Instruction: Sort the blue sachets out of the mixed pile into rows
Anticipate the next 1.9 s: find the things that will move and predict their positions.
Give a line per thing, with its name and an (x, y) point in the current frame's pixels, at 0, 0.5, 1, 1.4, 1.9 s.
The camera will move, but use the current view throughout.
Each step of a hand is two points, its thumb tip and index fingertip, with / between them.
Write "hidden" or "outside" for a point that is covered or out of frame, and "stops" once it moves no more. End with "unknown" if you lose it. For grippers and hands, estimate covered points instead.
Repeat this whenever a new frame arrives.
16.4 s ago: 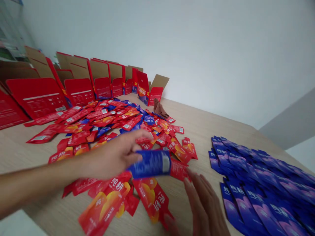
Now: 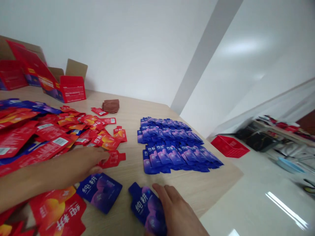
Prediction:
blue sachet: (148, 208) (180, 152) hidden hidden hidden
blue sachet: hidden hidden hidden (119, 175) (137, 165)
left hand: (101, 170)/(103, 168) (98, 177)/(111, 170) unknown
right hand: (157, 227)/(151, 185) (178, 150)/(186, 149) (156, 163)/(162, 152) (117, 186)/(124, 176) (135, 179)/(151, 161)

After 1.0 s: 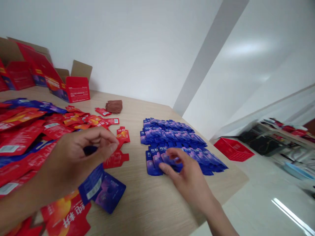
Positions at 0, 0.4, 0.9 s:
blue sachet: hidden (123, 176) (140, 166)
right hand: (159, 164)/(165, 154) (120, 187)/(127, 177) (138, 180)/(155, 162)

